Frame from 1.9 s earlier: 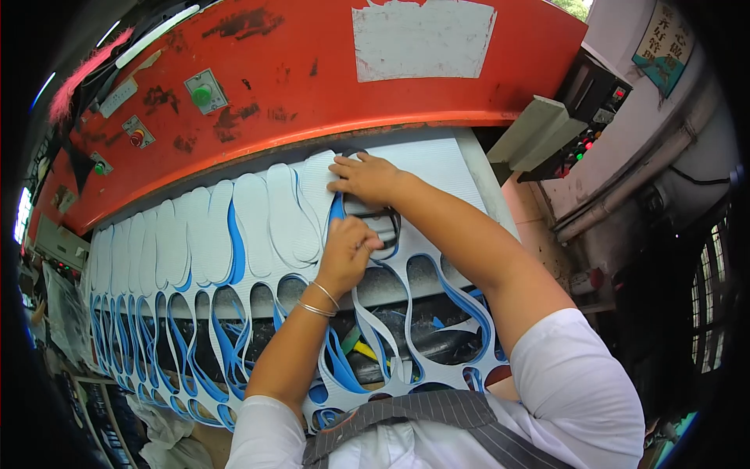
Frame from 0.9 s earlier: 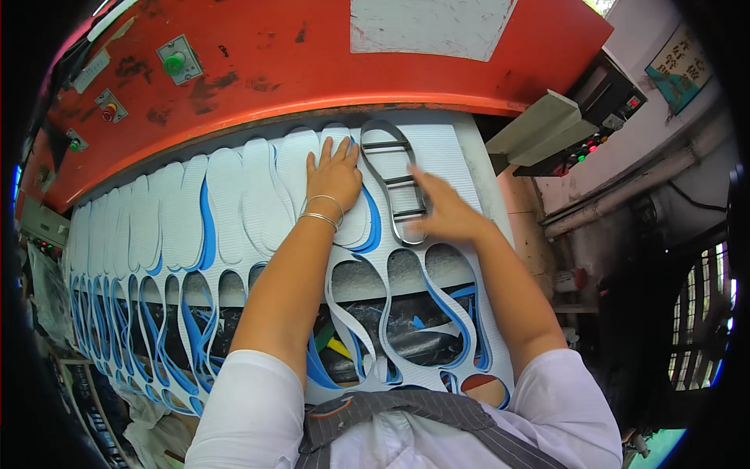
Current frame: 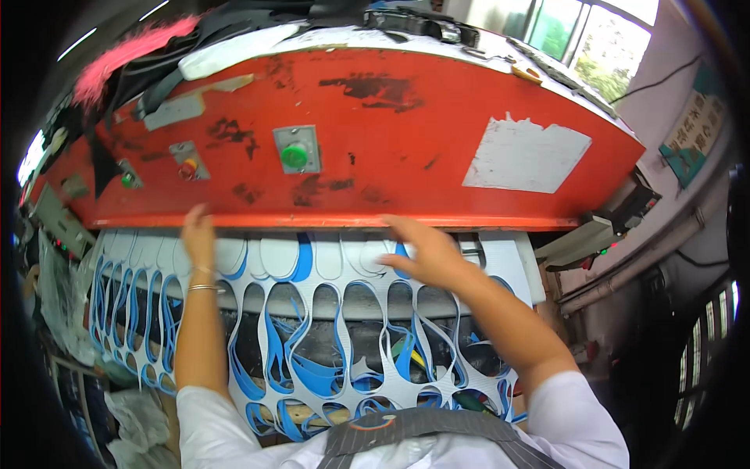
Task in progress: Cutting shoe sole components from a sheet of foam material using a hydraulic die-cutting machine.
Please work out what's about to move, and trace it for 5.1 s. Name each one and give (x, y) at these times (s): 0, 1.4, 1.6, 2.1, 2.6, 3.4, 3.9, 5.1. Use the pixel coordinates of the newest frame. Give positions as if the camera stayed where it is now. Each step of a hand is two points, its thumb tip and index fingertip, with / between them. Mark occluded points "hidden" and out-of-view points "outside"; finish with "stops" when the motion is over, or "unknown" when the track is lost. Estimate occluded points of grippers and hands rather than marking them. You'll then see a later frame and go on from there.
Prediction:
metal sole-shaped cutting die: (469, 247) (469, 247) (469, 247) (471, 263) (468, 257) (470, 255) (471, 259) (500, 258)
white and blue foam sheet: (307, 287) (300, 293) (311, 313) (389, 307) stops
left hand: (206, 215)/(203, 205) (386, 378)/(380, 376) (394, 422)/(386, 418) (468, 318)/(465, 312) (472, 312)/(468, 309) (475, 314)/(472, 307) (483, 291)/(480, 279) (469, 289)/(473, 267)
right hand: (383, 262)/(388, 219) (392, 415)/(405, 385) (441, 404)/(428, 377) (474, 319)/(475, 313) (479, 314)/(479, 309) (484, 293)/(477, 290) (452, 261)/(440, 256) (494, 307)/(507, 270)

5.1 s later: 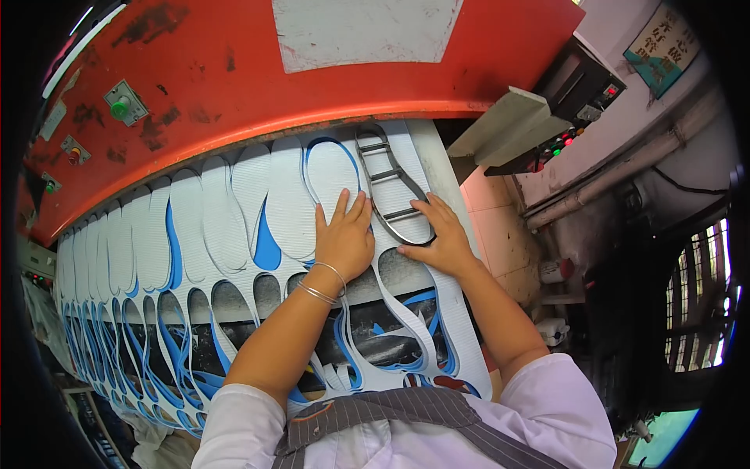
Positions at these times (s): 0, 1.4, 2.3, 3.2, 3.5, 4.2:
metal sole-shaped cutting die: (391, 188) hidden (387, 128) (398, 163) (397, 169) (380, 160)
white and blue foam sheet: (240, 279) (133, 310) (177, 252) (241, 253) (241, 253) (251, 242)
left hand: (364, 232)/(366, 201) (112, 294)/(114, 284) (242, 354)/(238, 338) (422, 229)/(423, 223) (415, 229)/(419, 222) (413, 334)/(408, 292)
right hand: (402, 253)/(415, 200) (84, 272)/(90, 254) (413, 160)/(411, 160) (436, 236)/(443, 227) (434, 235)/(442, 228) (473, 255)/(472, 243)

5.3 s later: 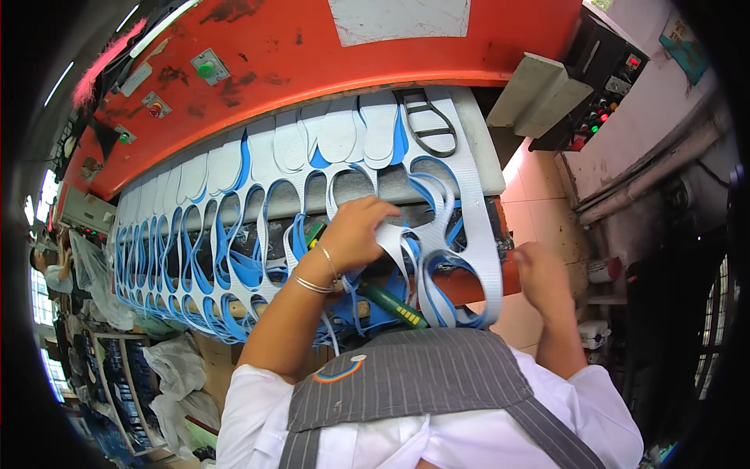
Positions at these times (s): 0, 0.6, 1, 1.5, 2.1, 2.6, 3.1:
white and blue foam sheet: (270, 199) (271, 194) (272, 197) (295, 179) (291, 182) (285, 184) (285, 184)
green and yellow hammer: (361, 285) (347, 271) (375, 320) (441, 393) (461, 186) outside hidden
left hand: (381, 240)/(391, 216) (326, 317)/(316, 274) (310, 263)/(303, 254) (338, 271)/(341, 259) (329, 284)/(332, 270) (331, 291)/(331, 272) (312, 272)/(306, 242)
right hand: (509, 262)/(509, 256) (396, 311)/(396, 295) (426, 370)/(432, 358) (417, 446)/(420, 422) (465, 245)/(468, 252) outside (401, 120)/(431, 101)

